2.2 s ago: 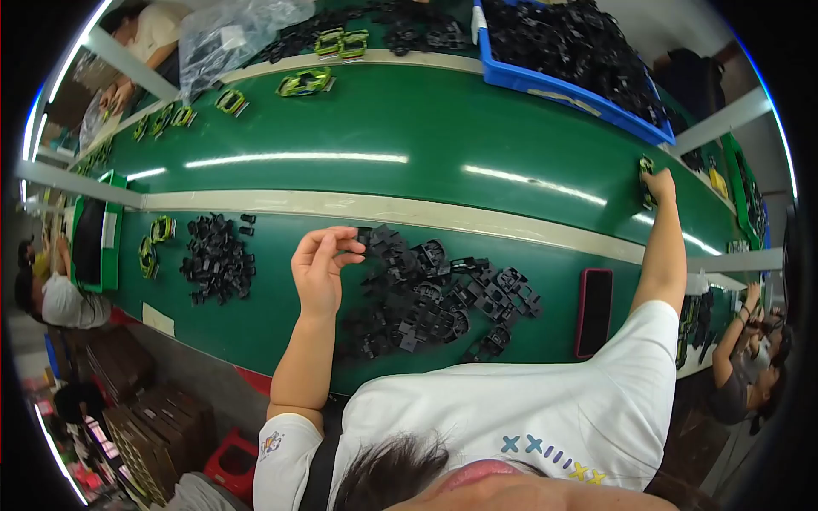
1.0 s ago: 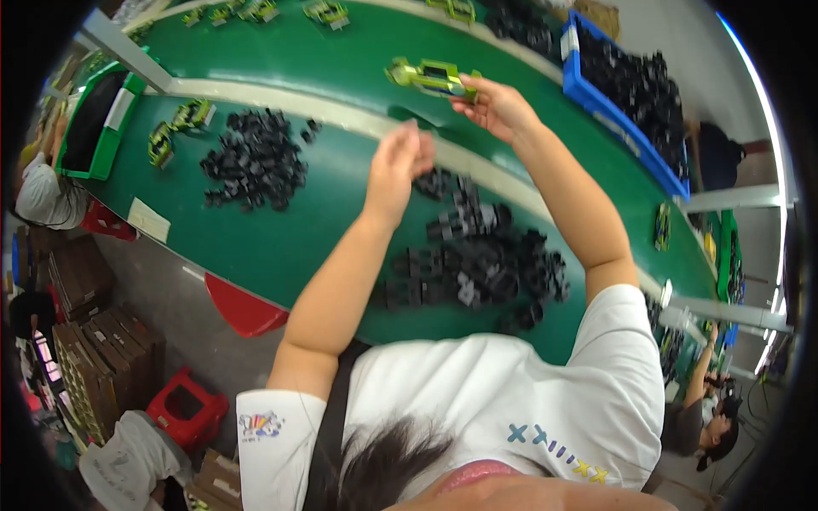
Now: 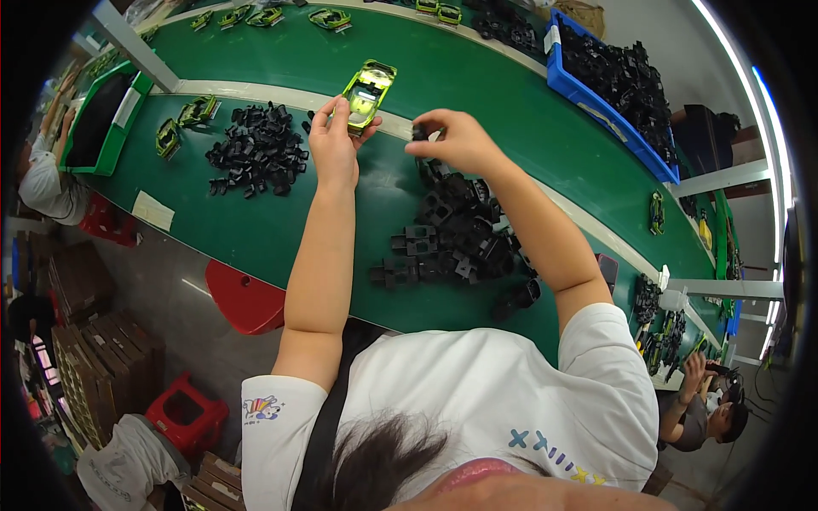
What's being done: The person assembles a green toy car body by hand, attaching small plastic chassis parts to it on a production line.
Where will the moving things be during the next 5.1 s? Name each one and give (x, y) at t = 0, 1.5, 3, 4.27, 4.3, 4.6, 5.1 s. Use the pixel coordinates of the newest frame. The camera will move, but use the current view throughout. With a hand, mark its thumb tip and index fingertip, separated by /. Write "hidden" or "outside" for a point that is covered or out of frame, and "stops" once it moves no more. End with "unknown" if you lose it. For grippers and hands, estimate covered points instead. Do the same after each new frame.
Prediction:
green toy car body: (367, 95) (463, 153) (468, 149) (467, 147) (466, 147) (469, 147) (442, 138)
black plastic chassis insert: (423, 138) (450, 155) (452, 156) (456, 154) (455, 154) (457, 154) (437, 143)
left hand: (340, 100)/(342, 98) (400, 121)/(434, 143) (438, 158)/(438, 140) (434, 148)/(441, 136) (434, 148)/(441, 136) (434, 154)/(440, 136) (414, 145)/(420, 125)
right hand: (410, 151)/(415, 126) (474, 173)/(465, 149) (470, 163)/(473, 129) (497, 160)/(492, 142) (497, 159)/(492, 142) (502, 161)/(495, 138) (459, 126)/(463, 100)

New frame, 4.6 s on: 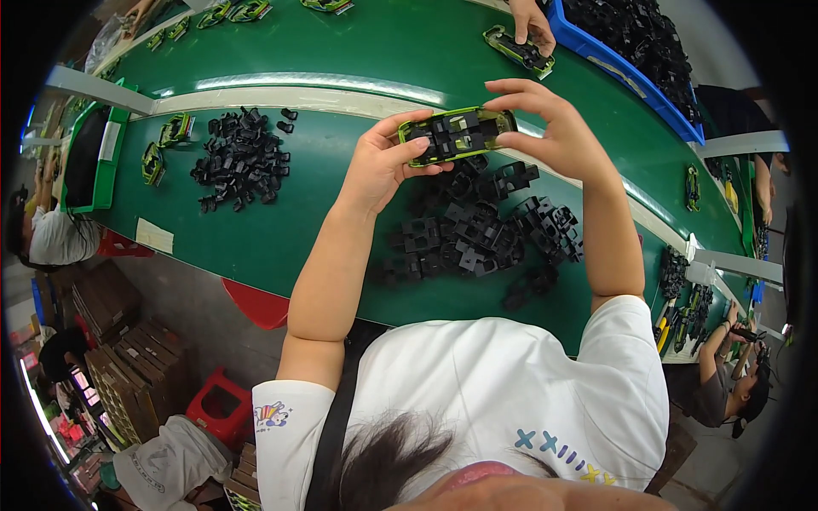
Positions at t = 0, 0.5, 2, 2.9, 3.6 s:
green toy car body: (456, 134) (433, 122) (417, 113) (429, 115) (435, 118)
black plastic chassis insert: (451, 134) (426, 123) (413, 115) (424, 116) (429, 119)
left hand: (423, 138)/(430, 114) (399, 131)/(405, 106) (400, 123)/(398, 95) (402, 127)/(404, 100) (404, 128)/(407, 101)
right hand: (505, 138)/(494, 111) (449, 101)/(453, 68) (431, 97)/(436, 94) (438, 97)/(447, 81) (445, 96)/(449, 93)

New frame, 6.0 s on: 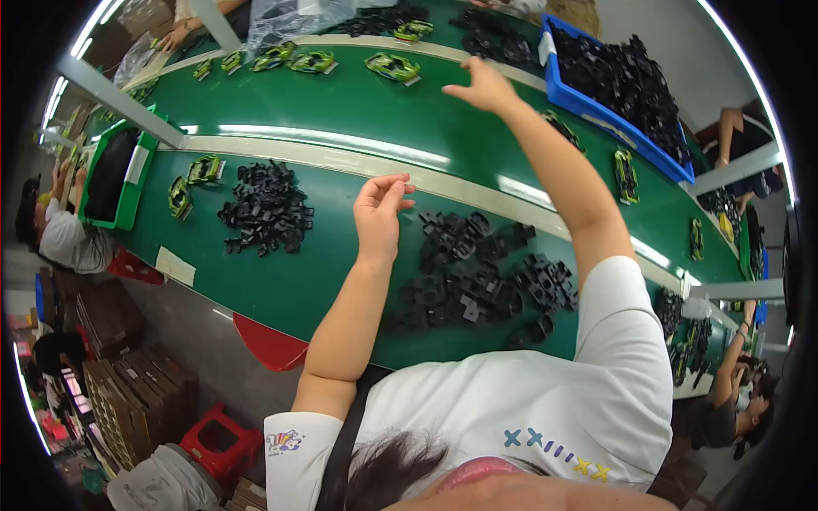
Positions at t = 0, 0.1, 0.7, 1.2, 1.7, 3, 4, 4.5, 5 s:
green toy car body: (392, 68) (392, 68) (383, 162) (370, 181) (377, 180) (429, 210) (435, 209) (437, 209) (445, 204)
black plastic chassis insert: hidden hidden hidden (434, 237) (424, 246) (443, 188) stops
left hand: (395, 180)/(399, 176) (389, 178)/(392, 175) (351, 166)/(371, 160) (353, 162)/(375, 155) (355, 163)/(371, 158) (401, 169)/(427, 176) (388, 166)/(428, 177) (422, 199)/(428, 175) (425, 202)/(428, 176)
right hand: (446, 90)/(464, 66) (396, 86)/(419, 51) (409, 174)/(414, 120) (448, 208)/(437, 181) (442, 243)/(425, 236) (449, 176)/(449, 157) (468, 178)/(462, 159) (466, 187)/(461, 167) (473, 166)/(478, 156)

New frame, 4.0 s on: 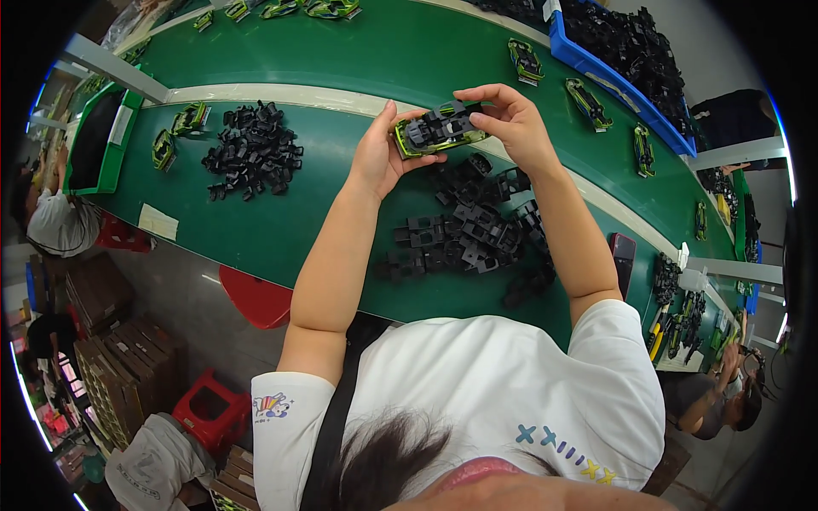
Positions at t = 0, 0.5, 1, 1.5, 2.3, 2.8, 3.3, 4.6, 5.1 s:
green toy car body: (440, 130) (443, 131) (446, 131) (448, 136) (428, 112) (422, 118) (423, 121) (443, 139) (442, 135)
black plastic chassis insert: (442, 125) (440, 130) (442, 132) (444, 137) (428, 125) (419, 120) (420, 123) (435, 140) (434, 138)
small black plastic clip: hidden hidden hidden hidden hidden (278, 140) (480, 99) (456, 130) (455, 129)
left hand: (385, 101)/(426, 115) (421, 135)/(427, 113) (423, 138)/(427, 114) (427, 142)/(431, 118) (394, 112)/(401, 106) (400, 127)/(399, 111) (405, 125)/(401, 109) (409, 117)/(430, 122) (407, 117)/(428, 121)
right hand: (471, 115)/(464, 96) (468, 125)/(463, 105) (475, 105)/(479, 98) (460, 123)/(463, 121) (308, 147)/(291, 139) (291, 166)/(288, 162) (482, 80)/(462, 75) (450, 128)/(454, 125) (455, 126)/(475, 101)

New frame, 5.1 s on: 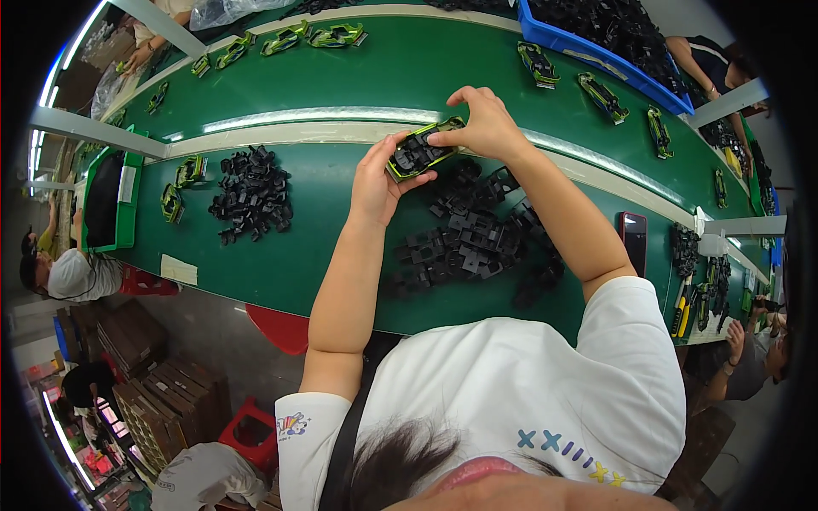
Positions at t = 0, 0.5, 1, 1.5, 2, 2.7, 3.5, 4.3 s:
green toy car body: (426, 148) (426, 149) (424, 147) (423, 145) (417, 142) (403, 122) (513, 66) (525, 67)
green toy car body: (336, 36) (336, 36) (336, 36) (336, 36) (336, 36) (336, 36) (336, 36) (374, 68)
black plastic chassis insert: (418, 152) (418, 152) (417, 150) (415, 148) (410, 145) (404, 131) (514, 70) (525, 67)
left hand: (386, 138)/(409, 136) (379, 136)/(406, 134) (379, 137)/(405, 134) (377, 135)/(403, 132) (364, 135)/(395, 131) (365, 140)/(382, 122) (362, 140)/(378, 131) (356, 139)/(374, 135)
right hand: (437, 136)/(453, 106) (429, 134)/(435, 124) (429, 139)/(433, 125) (421, 129)/(429, 121) (442, 91)/(452, 96) (377, 119)/(414, 124) (486, 53)/(522, 44) (399, 83)/(394, 49)

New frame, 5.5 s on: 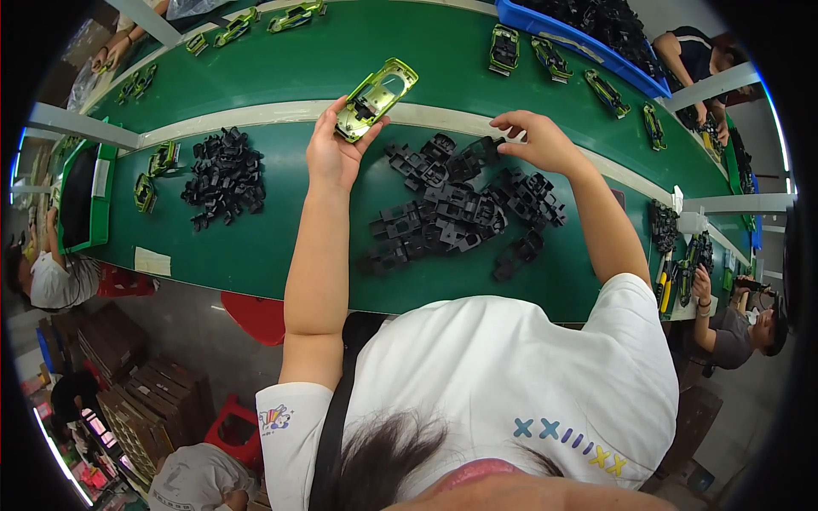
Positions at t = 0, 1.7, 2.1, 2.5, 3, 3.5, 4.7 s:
green toy car body: (376, 98) (334, 90) (331, 91) (321, 93) (319, 95) (324, 96) (359, 87)
green toy car with black chassis: hidden (698, 292) (693, 289) (683, 275) (688, 257) (686, 259) hidden
left hand: (326, 111)/(348, 98) (294, 100)/(309, 87) (290, 98)/(305, 85) (286, 99)/(298, 88) (283, 103)/(292, 91) (288, 105)/(298, 94) (309, 95)/(326, 84)
right hand: (500, 148)/(493, 125) (623, 205)/(627, 199) (674, 274)/(678, 277) (667, 285)/(682, 277) (669, 262)/(683, 258) (673, 258)/(685, 262) (684, 256)/(697, 249)

